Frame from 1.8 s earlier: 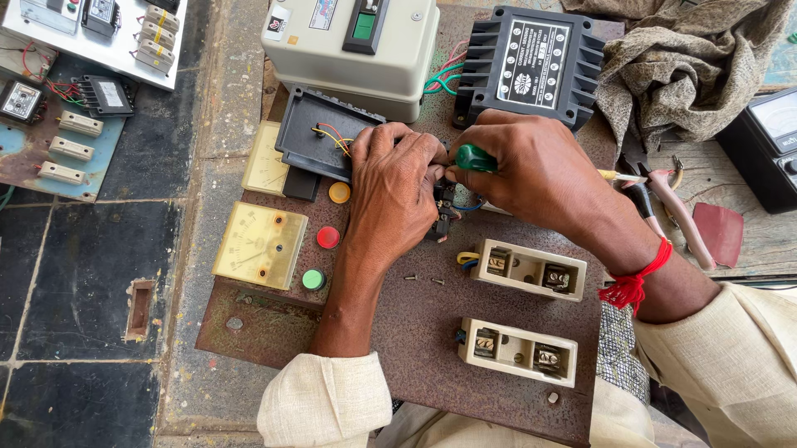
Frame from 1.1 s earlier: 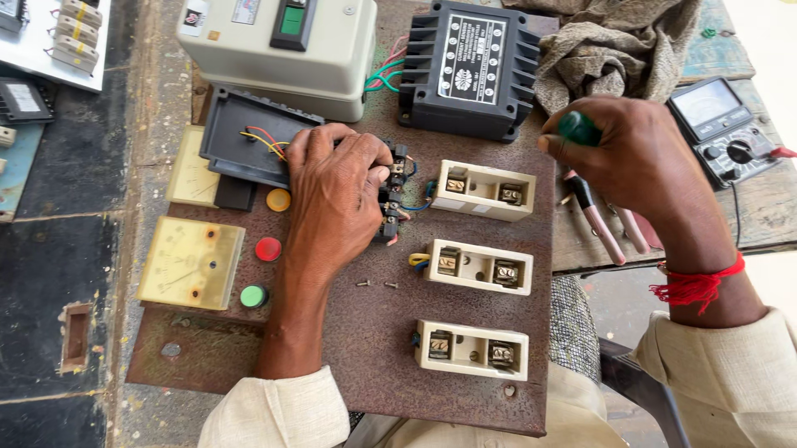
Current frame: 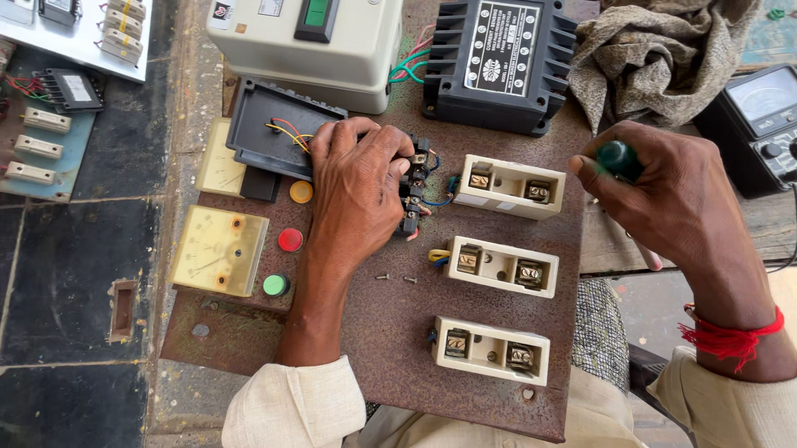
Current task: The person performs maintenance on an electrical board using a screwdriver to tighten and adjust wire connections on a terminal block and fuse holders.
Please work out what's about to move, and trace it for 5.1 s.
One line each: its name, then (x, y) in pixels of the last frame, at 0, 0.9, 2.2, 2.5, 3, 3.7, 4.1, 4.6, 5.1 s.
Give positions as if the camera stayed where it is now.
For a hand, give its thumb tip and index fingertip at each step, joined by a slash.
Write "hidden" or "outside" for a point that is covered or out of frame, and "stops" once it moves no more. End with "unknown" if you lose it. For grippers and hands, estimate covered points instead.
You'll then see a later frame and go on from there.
green-handled screwdriver with yellow shaft: (615, 159) (486, 140) (442, 98) (430, 109) (428, 108) (413, 107) (425, 97) (426, 96) (419, 100)
left hand: (406, 164)/(408, 153) (397, 175)/(409, 160) (429, 174)/(424, 161) (425, 173)/(421, 160) (419, 175)/(418, 155) (407, 164)/(416, 149) (380, 157)/(396, 136) (420, 174)/(419, 161) (424, 170)/(420, 161)
right hand: (579, 165)/(592, 163) (448, 147)/(465, 142) (511, 0)/(459, 8) (490, 23)/(448, 29) outside/(424, 37) outside/(445, 101) outside/(421, 105) outside/(424, 26) (453, 4)/(417, 33)

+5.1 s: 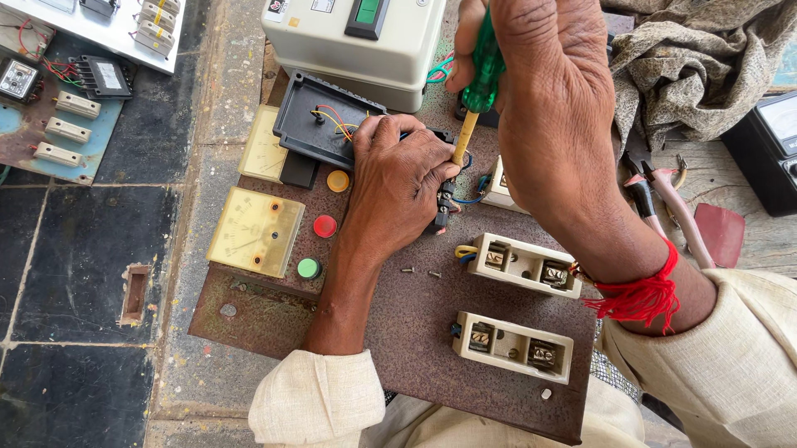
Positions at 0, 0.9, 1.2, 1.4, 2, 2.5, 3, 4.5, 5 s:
green-handled screwdriver with yellow shaft: (479, 95) (515, 105) (518, 87) (516, 90) (500, 96) (495, 99) (482, 99) (500, 92) (522, 89)
left hand: (457, 169)/(454, 161) (427, 140)/(440, 126) (435, 143)/(444, 133) (450, 151)/(452, 139) (464, 160)/(465, 138) (474, 161)/(469, 134) (478, 158)/(471, 141) (490, 158)/(483, 136) (488, 169)/(467, 161)
right hand: (526, 6)/(481, 33) outside/(547, 32) outside/(574, 26) outside/(572, 24) (581, 1)/(543, 35) (558, 2)/(524, 39) (525, 4)/(489, 55) outside/(502, 62) outside/(539, 80)

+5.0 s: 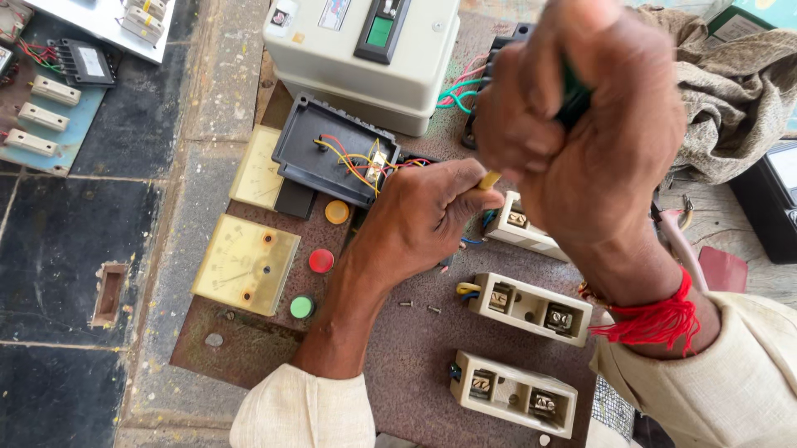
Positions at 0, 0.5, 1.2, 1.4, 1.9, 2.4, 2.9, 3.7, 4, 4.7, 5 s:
green-handled screwdriver with yellow shaft: (548, 118) (546, 108) (533, 114) (529, 120) (518, 138) (518, 161) (573, 138) (614, 167) (618, 165) stops
left hand: (499, 194)/(477, 183) (500, 185)/(485, 177) (499, 186)/(490, 169) (500, 189)/(496, 160) (496, 178)/(496, 172) (489, 189)/(492, 175) (437, 209)/(456, 189) (435, 212)/(447, 188) (439, 219)/(447, 188) (440, 204)/(443, 191) (440, 204)/(442, 191)
right hand: (656, 5)/(572, 115) (631, 33)/(561, 104) (610, 29)/(545, 101) (601, 22)/(534, 95) (555, 41)/(514, 117) (530, 43)/(543, 163) (704, 38)/(634, 110) (731, 103)/(674, 152) (724, 105)/(669, 153) (727, 103)/(669, 150) (737, 101)/(671, 150)

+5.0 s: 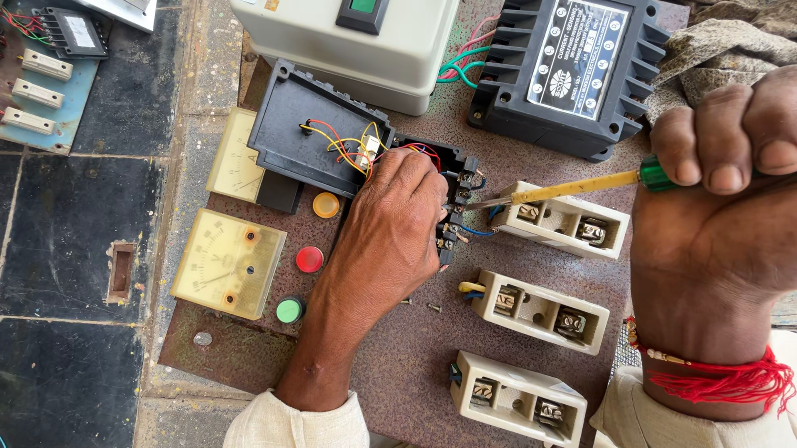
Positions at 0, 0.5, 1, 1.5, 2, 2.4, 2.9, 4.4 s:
green-handled screwdriver with yellow shaft: (651, 174) (624, 176) (603, 185) (622, 164) (538, 170) (629, 173) (630, 195) (592, 256)
left hand: (436, 211)/(437, 198) (437, 210)/(439, 201) (434, 211)/(438, 202) (429, 211)/(435, 205) (448, 213)/(465, 181) (451, 217)/(464, 195) (451, 221)/(461, 202) (451, 220)/(463, 204)
right hand: outside/(719, 161) outside/(705, 159) outside/(701, 164) outside/(674, 144) (658, 11)/(536, 130) outside/(743, 149) outside/(735, 202) (593, 282)/(611, 262)

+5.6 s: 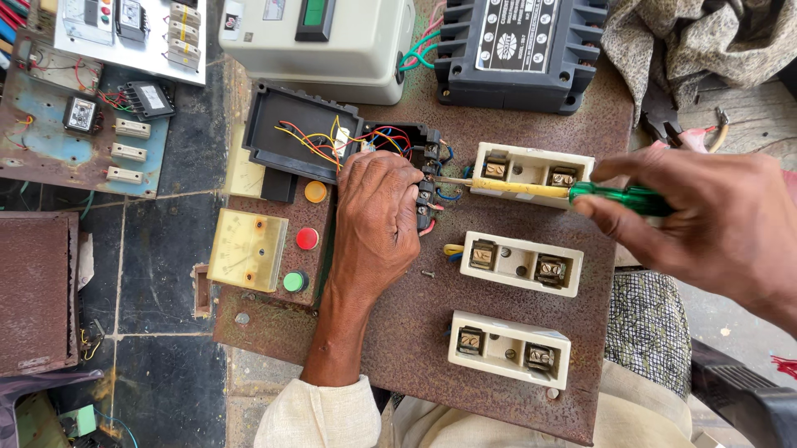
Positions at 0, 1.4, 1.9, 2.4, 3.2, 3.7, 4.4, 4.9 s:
green-handled screwdriver with yellow shaft: (579, 193) (385, 88) (385, 114) (570, 147) (687, 137) (521, 206) (475, 203) (495, 192)
left hand: (415, 189)/(418, 174) (420, 150)/(414, 150) (422, 145)/(426, 133) (573, 157)/(570, 141) (373, 98)/(411, 127) (246, 151)/(349, 186) (227, 169)/(327, 193) (321, 142)/(407, 169)
right hand: (587, 205)/(601, 183) (338, 132)/(312, 47) (249, 74)/(319, 80) outside outside/(742, 47) (598, 150)/(574, 151) (569, 190)/(535, 196) (564, 193)/(557, 181)

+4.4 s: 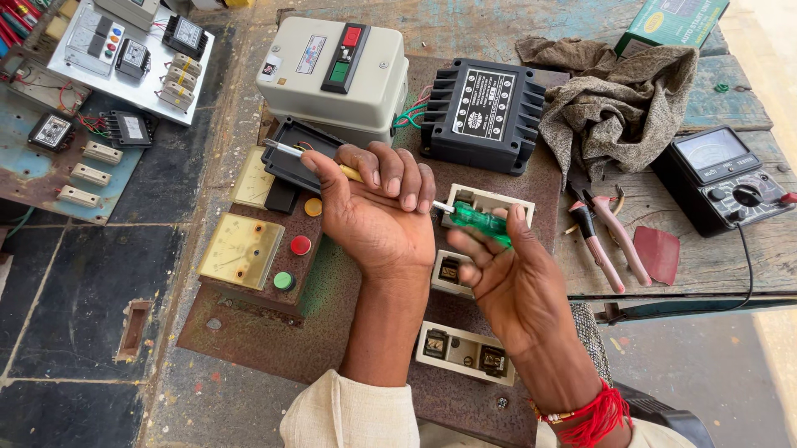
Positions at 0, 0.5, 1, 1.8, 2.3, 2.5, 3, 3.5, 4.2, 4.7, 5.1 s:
green-handled screwdriver with yellow shaft: (463, 215) (478, 208) (774, 193) (611, 218) (441, 97) (429, 101) (417, 112) (415, 125) (394, 144) (394, 122) (400, 139)
left hand: (298, 156)/(369, 185) (368, 152)/(422, 183) (610, 202)/(649, 278) (550, 232)/(553, 227) (429, 170)/(427, 156) (425, 175)/(424, 162) (427, 180)/(421, 169) (430, 185)/(420, 169) (357, 155)/(382, 72) (423, 109)/(406, 74) (444, 118)/(404, 102)
right hand: (522, 223)/(498, 226) (522, 216)/(516, 212) outside (648, 163)/(618, 209) outside/(429, 88) (437, 13)/(414, 93) (407, 21)/(390, 107) (413, 59)/(392, 118) (398, 77)/(387, 117) (401, 82)/(409, 133) (386, 87)/(411, 139)

